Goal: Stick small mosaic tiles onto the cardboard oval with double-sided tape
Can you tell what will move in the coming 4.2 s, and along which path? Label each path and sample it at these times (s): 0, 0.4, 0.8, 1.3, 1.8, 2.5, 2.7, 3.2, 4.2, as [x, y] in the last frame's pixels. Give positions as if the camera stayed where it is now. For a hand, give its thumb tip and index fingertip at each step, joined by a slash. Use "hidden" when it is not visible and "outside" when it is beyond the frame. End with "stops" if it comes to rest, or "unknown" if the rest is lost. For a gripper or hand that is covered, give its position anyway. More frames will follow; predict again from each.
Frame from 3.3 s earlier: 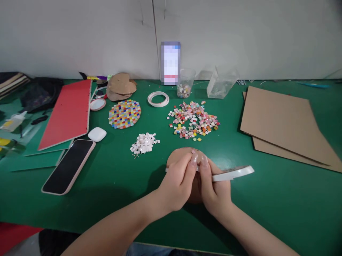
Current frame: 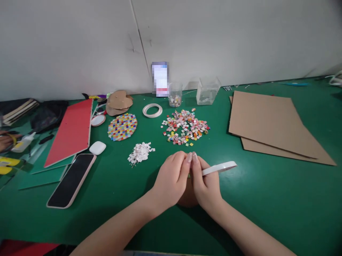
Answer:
white double-sided tape roll: [218, 168] [214, 168] [214, 173] [214, 170] [213, 173] [213, 170] stops
left hand: [189, 158]/[187, 171] [187, 162]/[190, 172] [182, 165]/[182, 176] [182, 158]/[182, 175] [181, 164]/[182, 173] [184, 162]/[176, 175] [184, 165]/[176, 172] [166, 145]/[167, 159] [178, 154]/[178, 166]
right hand: [192, 159]/[185, 169] [190, 160]/[186, 173] [185, 167]/[186, 181] [188, 164]/[187, 178] [184, 167]/[182, 177] [184, 166]/[181, 175] [184, 166]/[181, 176] [188, 162]/[190, 182] [188, 164]/[191, 182]

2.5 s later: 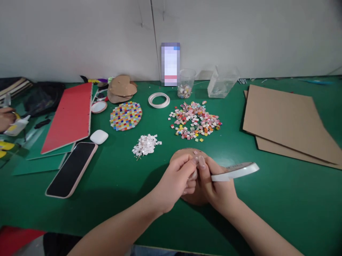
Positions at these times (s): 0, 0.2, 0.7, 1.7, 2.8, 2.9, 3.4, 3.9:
left hand: [199, 159]/[190, 173] [200, 163]/[191, 170] [181, 139]/[181, 155] [193, 151]/[192, 163] [144, 124]/[142, 140] [139, 122]/[138, 140] [136, 125]/[136, 132] [140, 124]/[138, 138]
right hand: [199, 164]/[194, 173] [199, 163]/[193, 174] [206, 161]/[206, 181] [204, 162]/[207, 182] stops

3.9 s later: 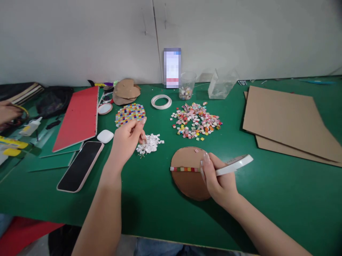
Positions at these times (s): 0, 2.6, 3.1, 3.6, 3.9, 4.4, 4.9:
white double-sided tape roll: [234, 165] [232, 160] [231, 162] [215, 188] [209, 190] [204, 167] [205, 162]
right hand: [203, 157]/[207, 175] [206, 150]/[213, 176] [210, 157]/[212, 180] [210, 224]/[213, 215] [207, 216]/[203, 211] [206, 173]/[201, 197] [204, 168]/[201, 192]

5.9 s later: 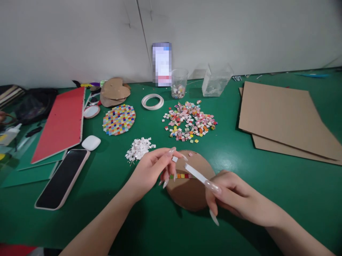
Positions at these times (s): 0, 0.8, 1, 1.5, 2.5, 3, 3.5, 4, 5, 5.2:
white double-sided tape roll: [202, 178] [196, 177] [196, 178] [196, 178] [192, 177] [216, 169] [201, 182] [198, 182] [211, 166] [212, 165]
small pale mosaic tile: [175, 159] [182, 168] [182, 170] hidden hidden hidden hidden hidden hidden hidden
left hand: [173, 150]/[182, 158] [181, 162]/[194, 167] [181, 164]/[194, 167] [186, 169]/[191, 175] [184, 165]/[181, 151] [174, 153]/[177, 146] [205, 192]/[207, 169] [213, 199]/[202, 170] [195, 188]/[194, 197] [192, 186]/[192, 195]
right hand: [210, 185]/[215, 222] [203, 186]/[218, 217] [201, 185]/[217, 216] [198, 186]/[215, 214] [190, 192]/[200, 220] [221, 173]/[214, 193] [202, 184]/[206, 221] [202, 187]/[210, 222] [198, 173]/[206, 192] [198, 171]/[203, 189]

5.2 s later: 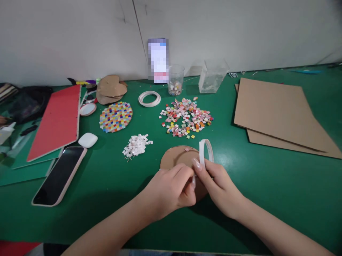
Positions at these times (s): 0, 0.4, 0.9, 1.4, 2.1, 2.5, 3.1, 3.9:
white double-sided tape roll: [206, 158] [207, 157] [200, 163] [199, 162] [200, 161] [198, 161] [201, 162] [217, 162]
white tape backing scrap: hidden hidden hidden hidden hidden [192, 172] [179, 157] hidden
left hand: [187, 179]/[188, 187] [185, 177]/[186, 182] [193, 178]/[191, 188] [192, 168]/[193, 188] [195, 175]/[193, 186] [191, 176]/[188, 184] [174, 161]/[176, 169] [137, 146]/[133, 154]
right hand: [193, 164]/[198, 181] [191, 167]/[190, 172] [194, 168]/[196, 183] [195, 168]/[195, 184] [194, 170]/[197, 184] [194, 164]/[197, 180] [201, 160]/[205, 179] [204, 164]/[210, 177]

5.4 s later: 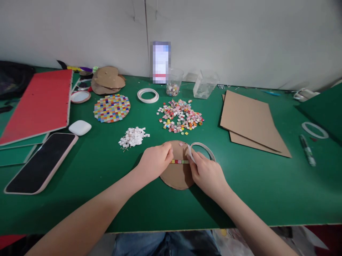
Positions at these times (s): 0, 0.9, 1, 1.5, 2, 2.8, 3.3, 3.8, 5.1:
white double-sided tape roll: [202, 156] [213, 151] [214, 151] [217, 149] [207, 130] [200, 133] [201, 141] [200, 141] [190, 155]
left hand: [170, 150]/[169, 156] [164, 142]/[157, 150] [156, 136]/[149, 144] [133, 137]/[131, 133] [134, 125]/[136, 127] [142, 127]/[140, 134] [177, 138]/[178, 159] [187, 154]/[174, 164] [180, 151]/[177, 165]
right hand: [192, 159]/[187, 153] [199, 150]/[205, 162] [200, 150]/[206, 162] [204, 146]/[203, 155] [189, 133]/[193, 133] [188, 135]/[189, 135] [181, 152]/[183, 151] [177, 160]/[190, 152] [182, 148]/[187, 176]

